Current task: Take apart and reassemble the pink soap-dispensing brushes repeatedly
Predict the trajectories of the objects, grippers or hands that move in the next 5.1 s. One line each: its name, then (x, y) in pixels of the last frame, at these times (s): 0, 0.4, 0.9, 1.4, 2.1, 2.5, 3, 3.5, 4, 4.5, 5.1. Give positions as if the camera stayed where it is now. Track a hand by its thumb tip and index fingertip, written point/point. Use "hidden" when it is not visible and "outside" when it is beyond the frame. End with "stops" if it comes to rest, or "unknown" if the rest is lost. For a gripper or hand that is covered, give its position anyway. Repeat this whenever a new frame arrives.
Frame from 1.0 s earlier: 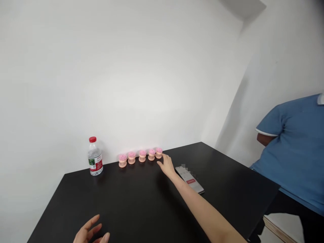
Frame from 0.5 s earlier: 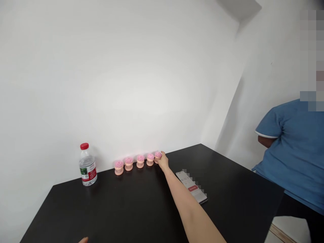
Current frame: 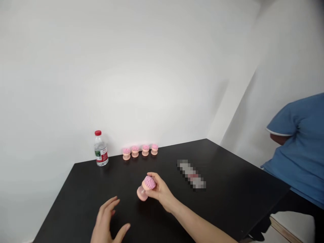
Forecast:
pink bristle brush head: (149, 183) (133, 199) (136, 204) (135, 205) (137, 207) (138, 209) (149, 208) (162, 174) (159, 171) stops
clear plastic brush reservoir: (144, 190) (125, 206) (128, 210) (126, 213) (128, 212) (128, 214) (121, 223) (121, 211) (124, 209) (126, 211) (122, 205)
peach round brush cap: (142, 194) hidden hidden hidden hidden hidden (112, 234) (127, 215) (132, 209) (135, 210) (145, 185)
left hand: (127, 219)/(122, 202) (127, 207)/(128, 206) (127, 211)/(130, 210) (126, 212)/(128, 212) (127, 213)/(130, 210) (129, 219)/(131, 213) (123, 212)/(126, 226) (127, 219)/(126, 202) (132, 219)/(128, 202) (134, 216)/(126, 213) (125, 203)/(124, 202)
right hand: (144, 192)/(147, 174) (129, 215)/(130, 188) (132, 221)/(131, 204) (133, 220)/(131, 199) (132, 228)/(131, 197) (133, 229)/(132, 206) (141, 222)/(141, 203) (160, 178)/(161, 169) (132, 217)/(130, 199) (131, 225)/(131, 206) (147, 190)/(143, 182)

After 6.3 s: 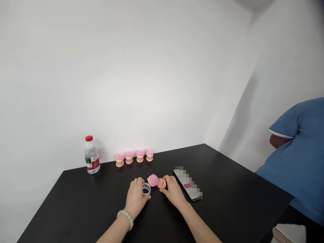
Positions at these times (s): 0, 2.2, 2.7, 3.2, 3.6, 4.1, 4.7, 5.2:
pink bristle brush head: (150, 153) (136, 177) (119, 217) (120, 223) (119, 225) stops
clear plastic brush reservoir: (150, 157) (131, 182) (109, 225) (111, 230) stops
peach round brush cap: (150, 159) (127, 186) hidden hidden hidden hidden hidden hidden
left hand: (146, 196)/(146, 186) (115, 224)/(113, 202) (112, 225)/(112, 223) (114, 230)/(112, 230) (115, 231)/(112, 229) (111, 231)/(113, 228) (111, 232)/(112, 230) (112, 231)/(112, 231)
right hand: (164, 189)/(163, 184) (131, 184)/(136, 166) (113, 238)/(116, 208) outside/(115, 225) outside/(115, 214) outside/(113, 217) outside/(114, 213) outside/(114, 212)

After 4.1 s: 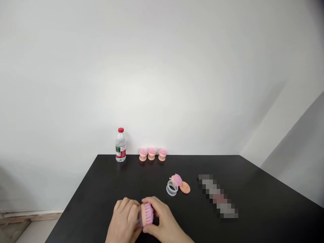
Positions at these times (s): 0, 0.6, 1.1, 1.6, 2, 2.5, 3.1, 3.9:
pink bristle brush head: (147, 214) (147, 215) (148, 215) (155, 213) (161, 195) (147, 186) stops
clear plastic brush reservoir: (139, 217) (138, 217) (139, 217) (141, 215) (132, 201) (129, 200) (138, 207) (129, 199)
peach round brush cap: hidden hidden hidden (133, 217) (130, 205) (128, 203) (145, 208) (157, 203)
left hand: (139, 216)/(142, 214) (140, 216)/(141, 215) (141, 216)/(142, 217) (142, 225)/(138, 215) (137, 208)/(133, 195) (135, 203)/(129, 194) (143, 214)/(140, 195) (127, 202)/(132, 189)
right hand: (144, 233)/(141, 204) (141, 237)/(142, 201) (142, 231)/(142, 200) (156, 225)/(149, 210) (154, 200)/(157, 187) (146, 193)/(144, 180) (143, 216)/(141, 199) (159, 211)/(160, 203)

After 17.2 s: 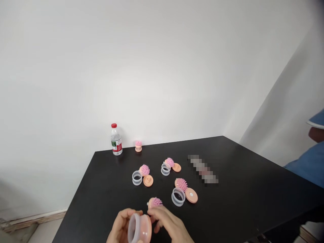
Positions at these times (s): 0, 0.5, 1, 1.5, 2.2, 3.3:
clear plastic brush reservoir: (135, 229) (133, 227) (131, 225) (143, 215) (141, 216) (137, 211)
peach round brush cap: (146, 229) (160, 227) (171, 226) (162, 216) (162, 220) (156, 210)
pink soap-dispensing brush: (138, 146) (138, 146) (138, 146) (138, 146) (138, 146) (128, 157)

